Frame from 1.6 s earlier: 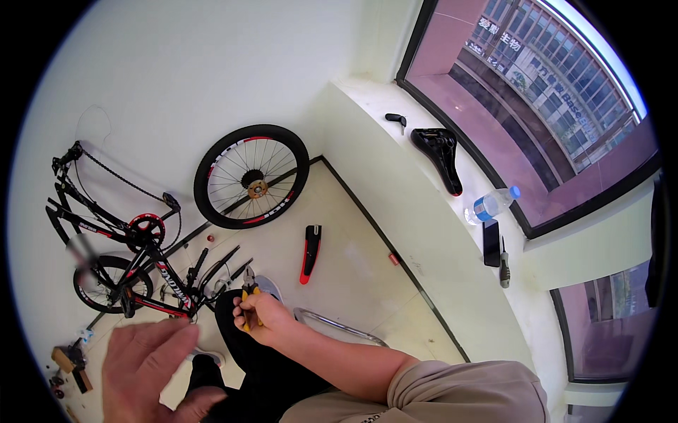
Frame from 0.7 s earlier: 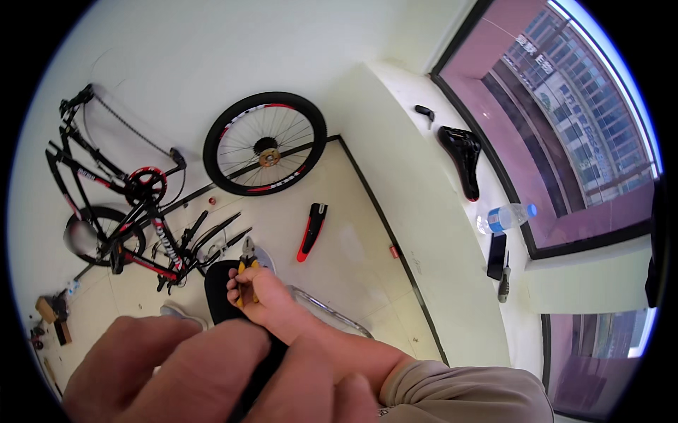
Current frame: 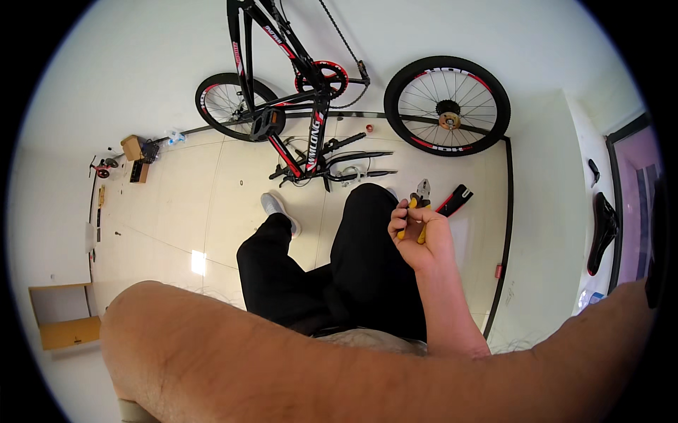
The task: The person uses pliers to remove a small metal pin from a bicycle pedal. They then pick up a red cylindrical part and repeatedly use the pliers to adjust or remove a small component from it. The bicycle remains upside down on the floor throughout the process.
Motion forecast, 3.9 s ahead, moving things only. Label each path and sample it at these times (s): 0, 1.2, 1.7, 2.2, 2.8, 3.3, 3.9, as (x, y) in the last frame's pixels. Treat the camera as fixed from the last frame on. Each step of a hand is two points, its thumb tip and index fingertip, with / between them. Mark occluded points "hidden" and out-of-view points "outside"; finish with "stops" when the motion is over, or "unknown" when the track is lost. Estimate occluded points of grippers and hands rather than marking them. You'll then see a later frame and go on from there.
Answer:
yellow-handled pliers: (418, 204) (418, 205) (420, 199) (420, 177) (381, 144) (374, 138) (431, 204)
red ribbed cylindrical part: (370, 128) (370, 128) (370, 128) (370, 128) (370, 128) (370, 128) (416, 183)
left hand: outside/(570, 402) (366, 239)/(377, 222) (244, 238)/(257, 227) (229, 224)/(244, 210) (210, 222)/(240, 215) (207, 220)/(239, 213) (228, 220)/(255, 208)
right hand: (410, 208)/(411, 199) (411, 212)/(411, 205) (413, 215)/(414, 198) (418, 193)/(415, 185) (379, 153)/(383, 156) (374, 149)/(376, 151) (431, 215)/(432, 210)

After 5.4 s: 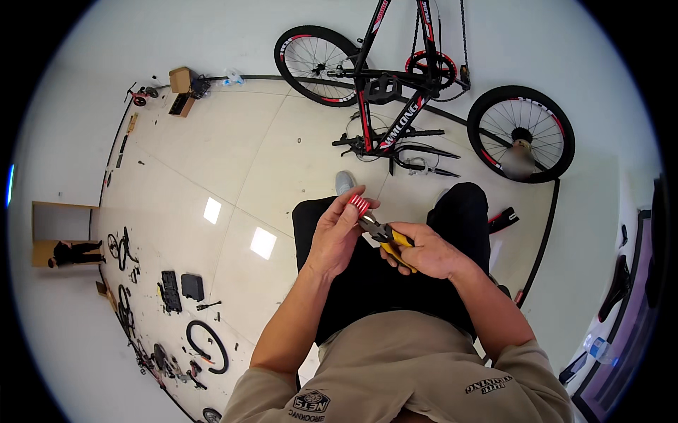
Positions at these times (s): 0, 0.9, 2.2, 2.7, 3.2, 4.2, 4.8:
red ribbed cylindrical part: (359, 204) (373, 213) (376, 204) (381, 198) (378, 198) (356, 212) (378, 216)
left hand: (351, 204)/(364, 192) (359, 215)/(372, 201) (364, 202)/(377, 188) (363, 194)/(375, 185) (359, 196)/(380, 191) (349, 194)/(374, 185) (370, 208)/(383, 190)
right hand: (402, 256)/(382, 249) (399, 257)/(376, 242) (391, 255)/(378, 249) (392, 249)/(381, 246) (394, 252)/(381, 245) (385, 254)/(377, 252) (394, 260)/(384, 264)

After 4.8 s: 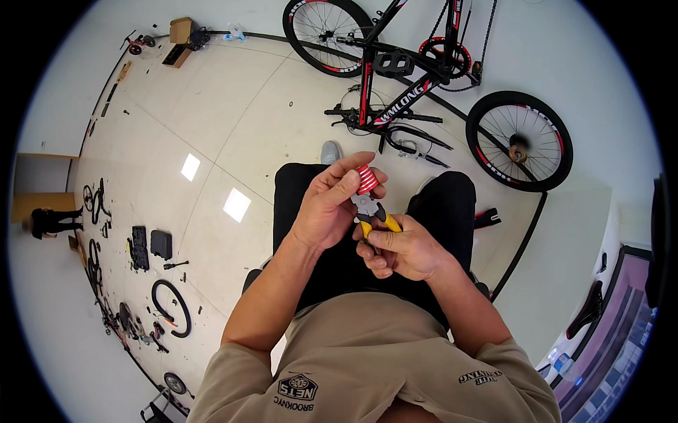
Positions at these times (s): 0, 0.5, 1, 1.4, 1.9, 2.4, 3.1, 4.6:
yellow-handled pliers: (373, 217) (374, 217) (371, 209) (387, 195) (381, 199) (369, 206) (374, 205) (366, 202)
red ribbed cylindrical part: (364, 179) (363, 179) (321, 148) (325, 165) (342, 171) (336, 166) (348, 182) (346, 172)
left hand: (354, 172)/(370, 156) (358, 176)/(374, 155) (301, 140)/(326, 132) (301, 151)/(329, 150) (323, 158)/(339, 164) (327, 167)/(331, 162) (349, 179)/(344, 153) (346, 171)/(349, 148)
right hand: (371, 233)/(360, 236) (373, 231)/(357, 232) (378, 226)/(362, 224) (385, 215)/(378, 205) (380, 215)/(375, 207) (372, 225)/(363, 219) (372, 220)/(369, 221) (357, 220)/(354, 221)

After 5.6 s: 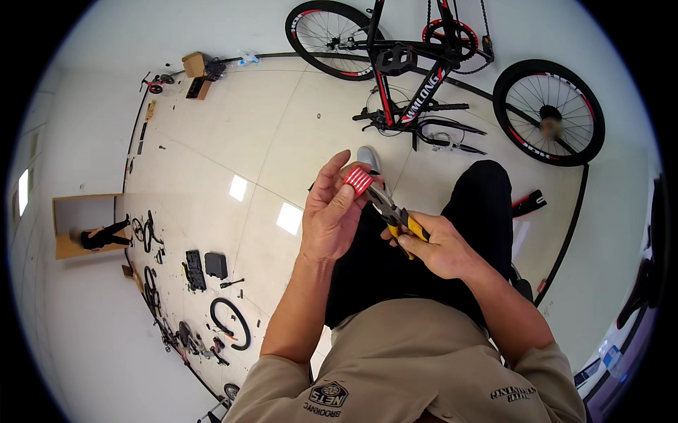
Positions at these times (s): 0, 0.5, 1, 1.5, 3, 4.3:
yellow-handled pliers: (396, 218) (399, 216) (402, 212) (400, 214) (427, 205) (428, 207)
red ribbed cylindrical part: (358, 181) (360, 179) (360, 177) (370, 186) (403, 174) (405, 179)
left hand: (349, 186)/(348, 151) (353, 185)/(351, 152) (353, 181)/(358, 170) (362, 187)/(370, 187) (404, 184)/(399, 185) (407, 191)/(400, 188)
right hand: (400, 240)/(392, 233) (400, 234)/(391, 218) (404, 230)/(396, 207) (402, 233)/(393, 224) (428, 224)/(408, 204) (416, 224)/(413, 221)

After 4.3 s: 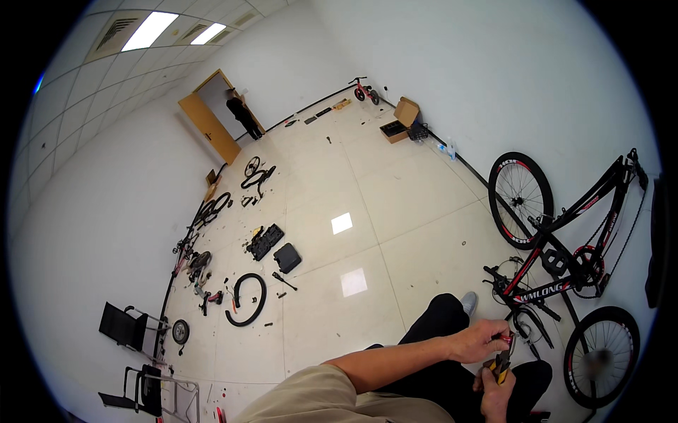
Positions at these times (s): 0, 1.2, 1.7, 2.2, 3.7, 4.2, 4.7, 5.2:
yellow-handled pliers: (501, 365) (496, 365) (500, 362) (500, 365) (493, 359) stops
red ribbed cylindrical part: (506, 338) (502, 338) (502, 333) (501, 337) (494, 336) (496, 333) (493, 335) (493, 329)
left hand: (504, 346)/(501, 341) (501, 344)/(495, 342) (505, 341)/(507, 334) (504, 342)/(509, 339) (495, 327)/(505, 331) (496, 325)/(506, 328) (494, 325)/(505, 331) (490, 317)/(505, 326)

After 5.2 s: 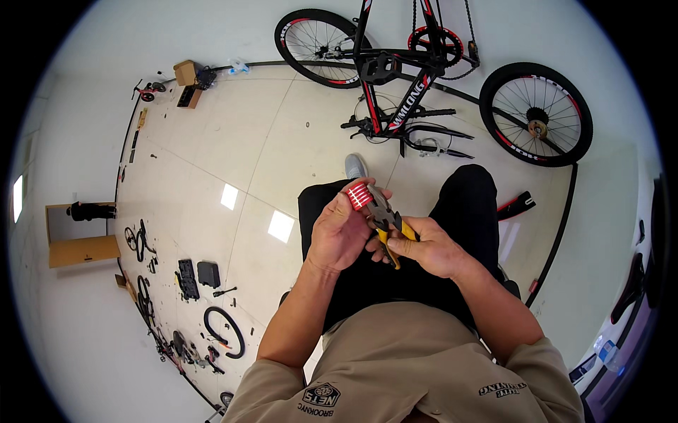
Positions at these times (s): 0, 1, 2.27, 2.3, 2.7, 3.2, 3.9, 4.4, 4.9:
yellow-handled pliers: (388, 221) (409, 214) (422, 195) (422, 195) (418, 197) (413, 199) (408, 214) (362, 220) (358, 206)
red ribbed cylindrical part: (359, 196) (379, 192) (400, 163) (400, 163) (397, 164) (389, 166) (382, 184) (332, 198) (328, 187)
left hand: (337, 192)/(371, 180) (372, 196)/(379, 176) (457, 351)/(488, 312) (452, 354)/(487, 315) (449, 348)/(487, 313) (441, 336)/(481, 301) (334, 208)/(341, 193) (321, 201)/(334, 190) (319, 185)/(331, 174)
right hand: (388, 240)/(375, 235) (408, 234)/(394, 222) (412, 217)/(406, 202) (412, 217)/(406, 202) (408, 219)/(401, 205) (403, 224)/(396, 207) (396, 235)/(392, 221) (358, 241)/(359, 234) (358, 228)/(362, 222)

